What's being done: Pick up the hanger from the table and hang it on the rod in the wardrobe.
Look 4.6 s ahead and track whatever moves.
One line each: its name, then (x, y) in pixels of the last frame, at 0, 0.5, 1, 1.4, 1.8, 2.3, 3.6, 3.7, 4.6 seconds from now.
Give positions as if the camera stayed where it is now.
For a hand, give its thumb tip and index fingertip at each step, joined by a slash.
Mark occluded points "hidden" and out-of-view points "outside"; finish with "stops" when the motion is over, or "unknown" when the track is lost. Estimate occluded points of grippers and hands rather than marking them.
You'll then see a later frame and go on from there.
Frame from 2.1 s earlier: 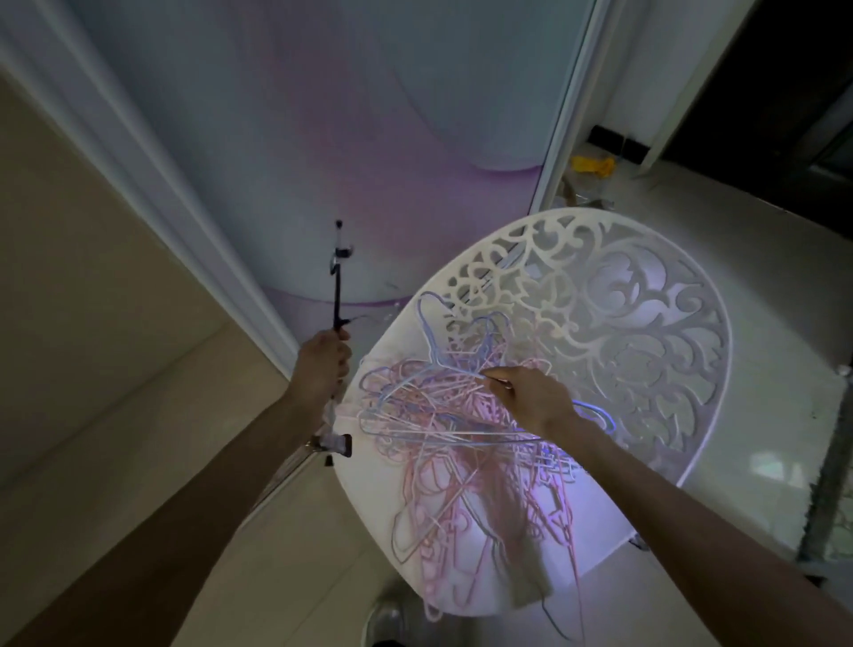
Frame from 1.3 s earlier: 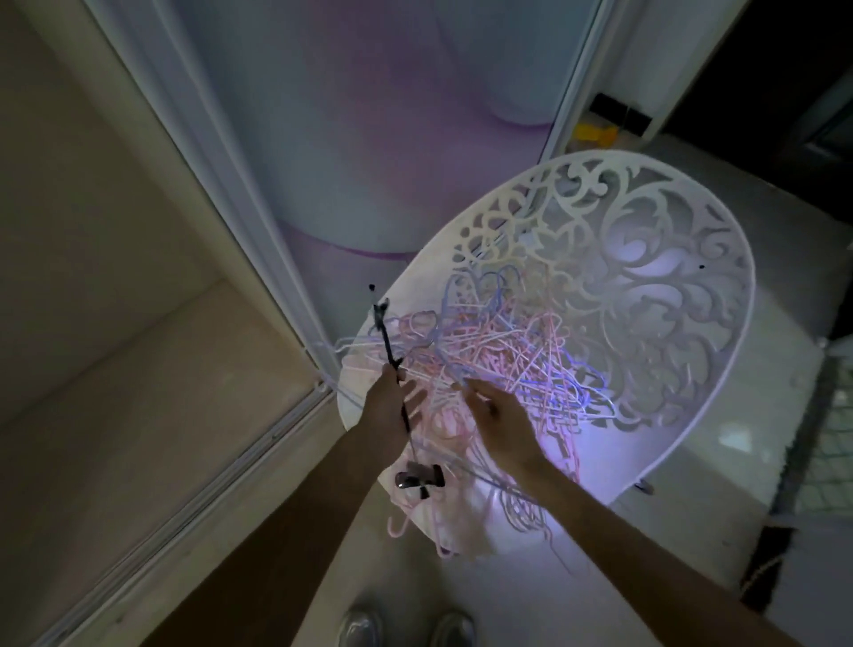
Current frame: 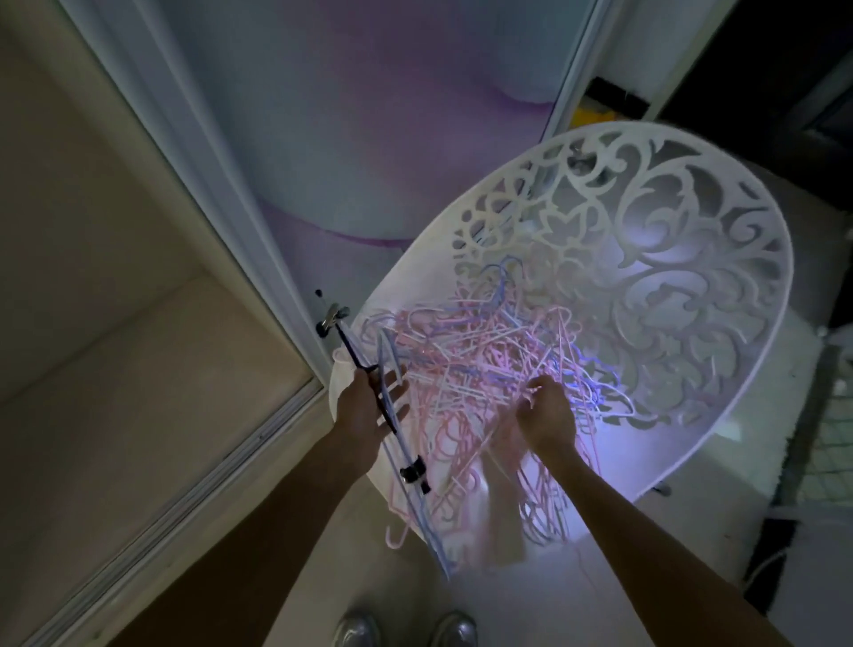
black clip hanger: (373, 384) (380, 412) (369, 418) (369, 425) (327, 407) (368, 394) (74, 321) outside hidden
blue wire hanger: (399, 447) (392, 476) (377, 484) (377, 498) (359, 510) (396, 522) (221, 624) outside hidden
pink wire hanger: hidden hidden (603, 468) (571, 463) (602, 439) (703, 464) outside hidden hidden
left hand: (369, 369)/(394, 363) (377, 395)/(399, 396) (361, 401)/(385, 401) (365, 409)/(391, 407) (328, 395)/(373, 392) (373, 371)/(402, 389) (61, 262)/(201, 238) unknown
right hand: (519, 402)/(527, 388) (510, 463)/(520, 464) (551, 485)/(555, 483) (560, 413)/(559, 422) (602, 388)/(583, 395) (707, 407)/(677, 410) (574, 389)/(509, 408) (349, 474)/(288, 547) unknown

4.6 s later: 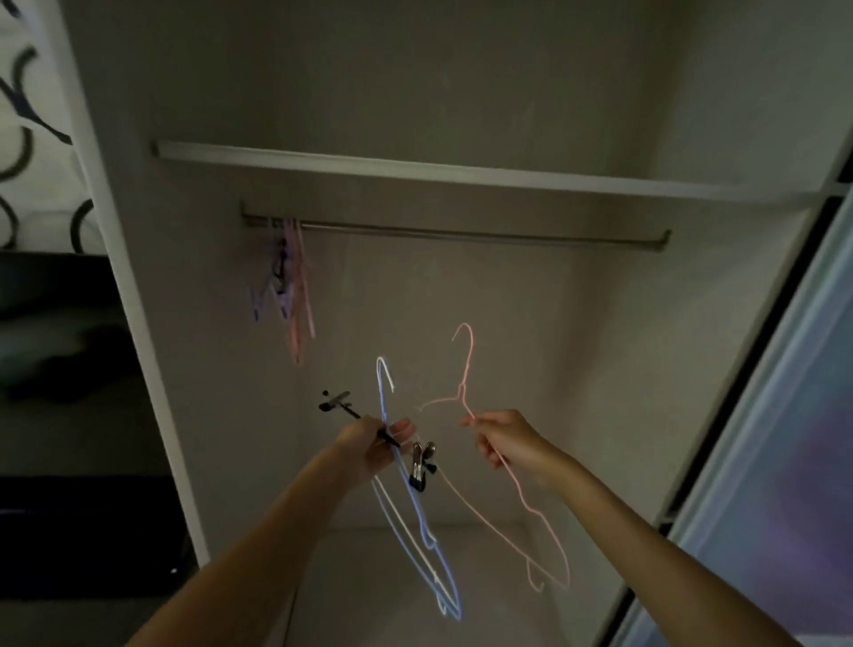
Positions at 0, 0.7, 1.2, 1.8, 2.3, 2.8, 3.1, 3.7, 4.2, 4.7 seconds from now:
black clip hanger: (382, 434) (341, 383) (320, 389) (327, 416) (359, 442) (380, 429) (375, 409) (379, 389) (388, 392) (442, 365)
blue wire hanger: (411, 507) (363, 426) (336, 427) (338, 461) (397, 492) (391, 509) (394, 506) (411, 507) (400, 519) (370, 490)
white wire hanger: (407, 530) (359, 444) (328, 445) (331, 476) (392, 507) (377, 514) (403, 513) (414, 522) (389, 525) (376, 497)
pink wire hanger: (486, 474) (396, 312) (346, 311) (322, 301) stops
left hand: (387, 438)/(399, 427) (344, 378)/(355, 379) (321, 383)/(332, 385) (324, 413)/(338, 414) (367, 442)/(372, 432) (390, 447)/(392, 437) (411, 457)/(410, 448) (425, 446)/(429, 443) (419, 463)/(416, 449) (390, 435)/(387, 420)
right hand: (480, 423)/(460, 425) (392, 268)/(389, 278) (339, 300)/(340, 294) (335, 305)/(336, 306) (370, 447)/(382, 461) (413, 425)/(412, 425) (424, 416)/(429, 416) (426, 412)/(421, 415) (445, 408)/(438, 413) (490, 389)/(474, 392)

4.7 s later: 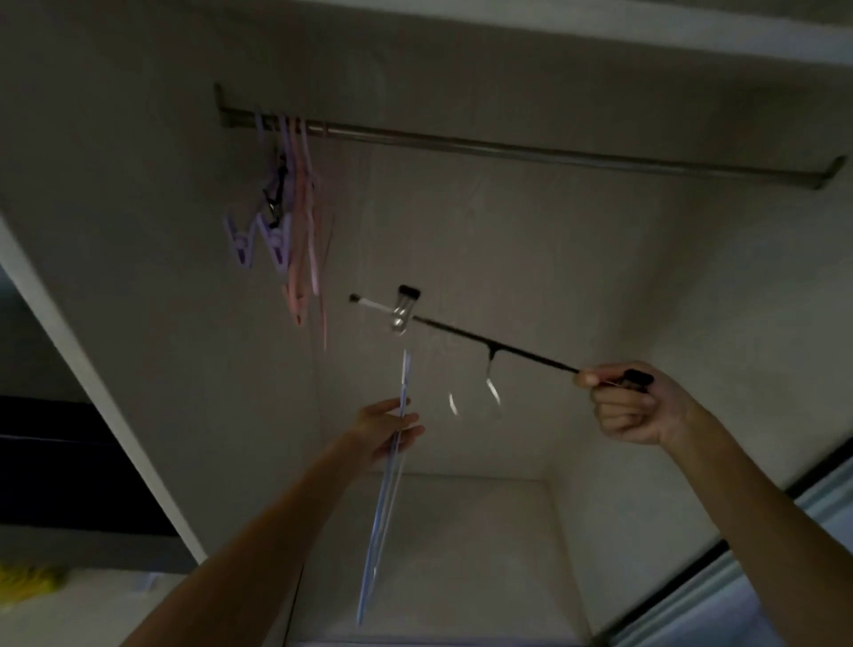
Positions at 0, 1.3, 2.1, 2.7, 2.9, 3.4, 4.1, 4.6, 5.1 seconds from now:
black clip hanger: (493, 345) (363, 195) (381, 196) (406, 203) (363, 199) (371, 197) stops
blue wire hanger: (386, 491) (345, 383) (371, 343) (373, 389) (344, 405) (372, 441) (440, 432) (397, 430) (443, 439)
white wire hanger: (393, 500) (334, 371) (347, 336) (350, 382) (333, 401) (371, 448) (539, 396) (559, 382) (507, 420)
left hand: (415, 422)/(412, 403) (359, 342)/(360, 325) (364, 229)/(369, 258) (366, 319)/(373, 307) (354, 345)/(366, 328) (390, 378)/(396, 359) (439, 362)/(447, 349) (425, 347)/(428, 348) (462, 342)/(469, 356)
right hand: (561, 387)/(540, 394) (432, 222)/(397, 229) (400, 247)/(419, 241) (373, 248)/(367, 227) (343, 238)/(336, 222) (425, 302)/(435, 288) (543, 378)/(508, 355) (552, 370)/(542, 362) (498, 376)/(476, 342)

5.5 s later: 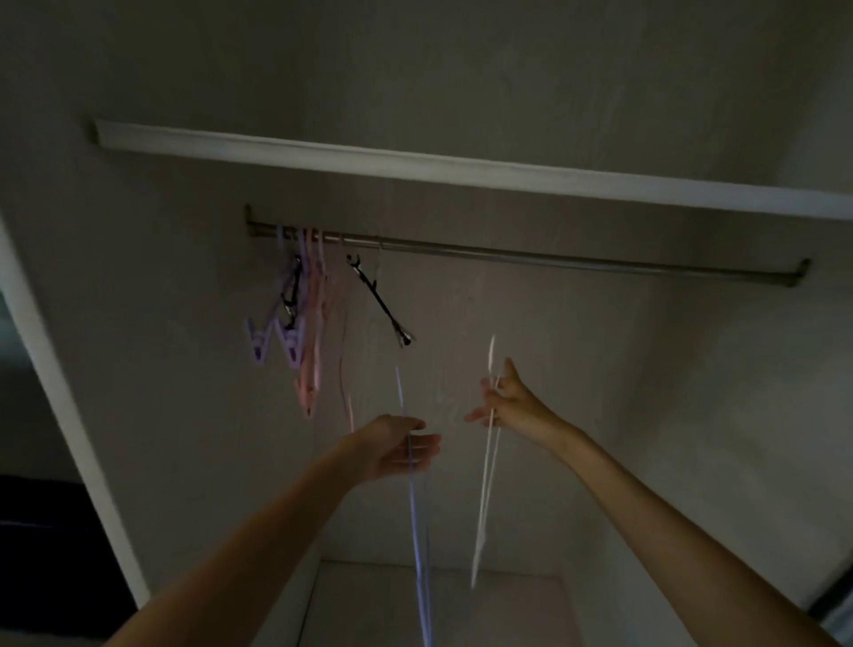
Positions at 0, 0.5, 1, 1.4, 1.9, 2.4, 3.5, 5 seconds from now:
black clip hanger: (377, 296) (377, 296) (377, 296) (377, 296) (377, 296) (377, 296) (377, 296) (333, 289)
blue wire hanger: (414, 514) (362, 470) (346, 472) (348, 548) (400, 566) (529, 452) (425, 310) (331, 319)
white wire hanger: (489, 460) (442, 338) (381, 348) (388, 353) (388, 353) (388, 353) (388, 353) (304, 309)
pink wire hanger: (344, 347) (344, 347) (344, 347) (344, 347) (344, 347) (344, 347) (344, 347) (316, 328)
left hand: (418, 425)/(426, 432) (366, 416)/(381, 415) (356, 423)/(368, 421) (352, 464)/(364, 458) (438, 526)/(401, 508) (493, 356)/(462, 387) (325, 240)/(323, 207) (325, 251)/(320, 215)
right hand: (480, 387)/(503, 356) (448, 315)/(450, 306) (384, 299)/(404, 300) (420, 348)/(433, 340) (475, 573)/(480, 589) (501, 376)/(485, 391) (444, 238)/(450, 222) (359, 253)/(353, 217)

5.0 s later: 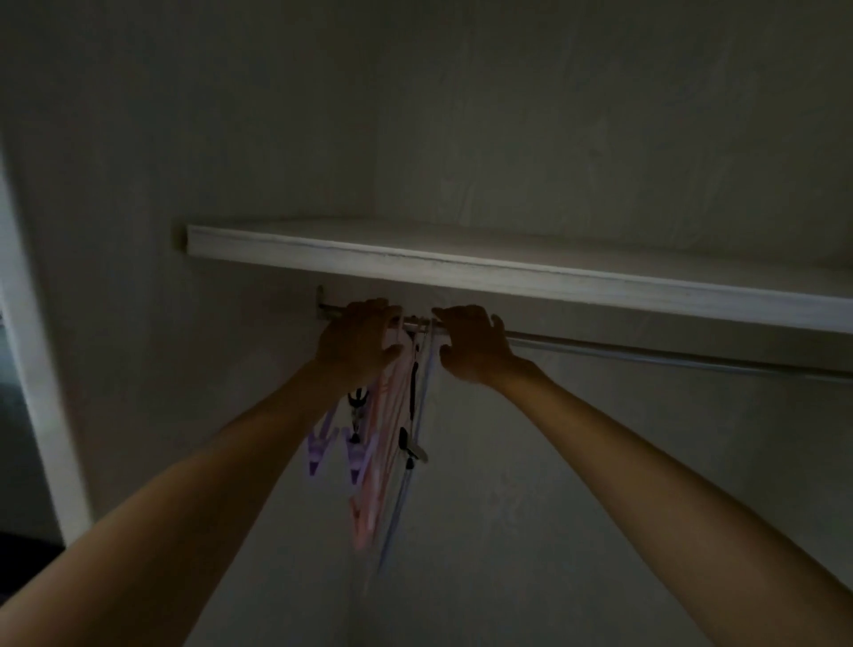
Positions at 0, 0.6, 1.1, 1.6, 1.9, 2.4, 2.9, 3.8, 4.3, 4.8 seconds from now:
black clip hanger: (413, 390) (411, 411) (414, 411) (425, 401) (425, 401) hidden hidden hidden hidden hidden
blue wire hanger: (416, 434) (419, 453) (418, 472) (435, 381) (435, 381) hidden hidden hidden hidden hidden
white wire hanger: (404, 447) (405, 477) (406, 479) hidden hidden hidden hidden hidden hidden hidden
pink wire hanger: (389, 434) (397, 465) (396, 451) (401, 450) (401, 450) hidden hidden hidden hidden hidden
left hand: (403, 342)/(397, 299) (402, 386)/(387, 351) (391, 391)/(373, 378) (485, 446)/(489, 437) (621, 629)/(631, 626) outside unknown
right hand: (443, 345)/(434, 302) (391, 377)/(422, 368) (411, 397)/(429, 380) (542, 492)/(523, 494) outside unknown

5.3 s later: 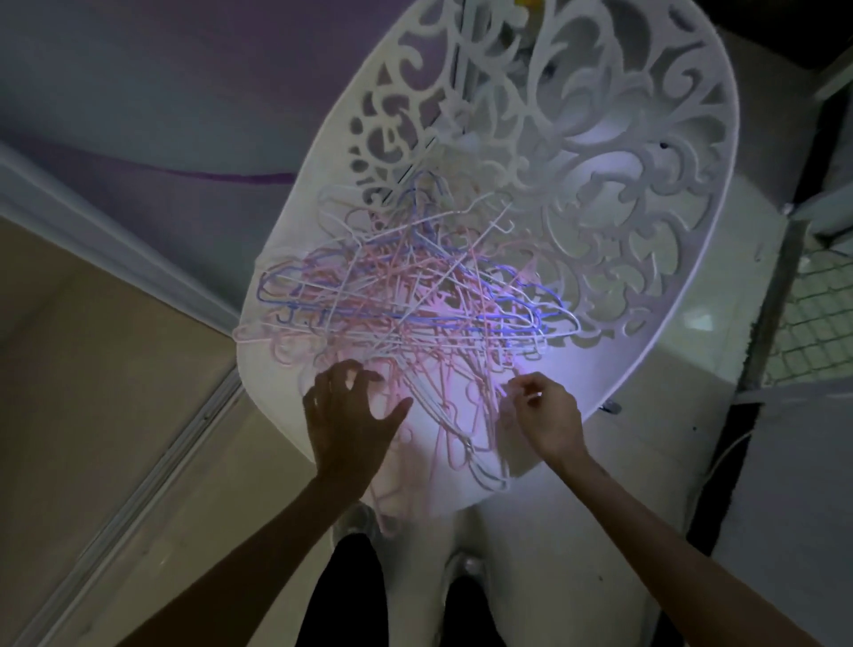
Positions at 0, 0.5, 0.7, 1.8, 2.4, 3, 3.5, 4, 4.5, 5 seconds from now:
pink wire hanger: hidden (491, 411) (491, 402) (257, 413) (231, 394) (266, 362) (200, 408) (210, 446) (53, 572) hidden
white wire hanger: (411, 267) (411, 267) (411, 267) (409, 281) (372, 287) (313, 314) (234, 371) (247, 404) (156, 488) hidden
pink wire hanger: hidden hidden hidden hidden hidden hidden hidden (390, 336) (384, 416) hidden
left hand: (407, 399)/(374, 385) (441, 423)/(445, 427) (451, 414)/(441, 410) (225, 285)/(252, 275) (219, 274)/(251, 295) (282, 253)/(310, 256) (177, 263)/(192, 287) (200, 298)/(215, 314) (28, 329)/(1, 371) unknown
right hand: (517, 388)/(507, 388) (492, 382)/(488, 391) (492, 373)/(497, 378) (385, 319)/(405, 329) (337, 314)/(346, 312) (295, 368)/(286, 372) (365, 305)/(389, 312) (390, 301)/(386, 283) (350, 307)/(320, 275) unknown

